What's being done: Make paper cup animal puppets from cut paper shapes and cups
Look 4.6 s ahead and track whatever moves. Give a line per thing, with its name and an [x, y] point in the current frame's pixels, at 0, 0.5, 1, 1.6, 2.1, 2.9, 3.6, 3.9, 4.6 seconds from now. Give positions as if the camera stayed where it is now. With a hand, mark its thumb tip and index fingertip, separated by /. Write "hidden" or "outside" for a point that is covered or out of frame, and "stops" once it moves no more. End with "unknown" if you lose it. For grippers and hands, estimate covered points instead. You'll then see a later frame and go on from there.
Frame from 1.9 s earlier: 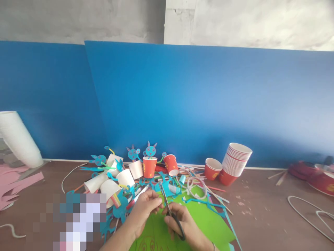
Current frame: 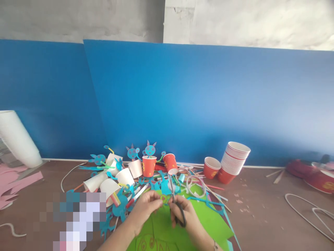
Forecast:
black-handled scissors: [174, 199] [181, 194] [179, 196] [178, 195] [180, 197] [169, 202] stops
small green paper circle cutout: [165, 199] [164, 224] [164, 224] [164, 224] [164, 224] hidden hidden hidden hidden
small green paper piece with drawn circle: hidden [159, 199] [159, 199] [166, 202] [170, 199] [163, 193] stops
left hand: [163, 201]/[160, 204] [159, 216]/[160, 217] [154, 202]/[158, 193] [155, 196]/[159, 200] [166, 201]/[165, 200] [163, 196]/[160, 201] [164, 197]/[159, 202] stops
right hand: [167, 201]/[170, 205] [178, 198]/[177, 194] [175, 200]/[174, 196] [170, 200]/[172, 197] [169, 202]/[174, 196] [163, 213]/[164, 212] [163, 211]/[166, 214] stops

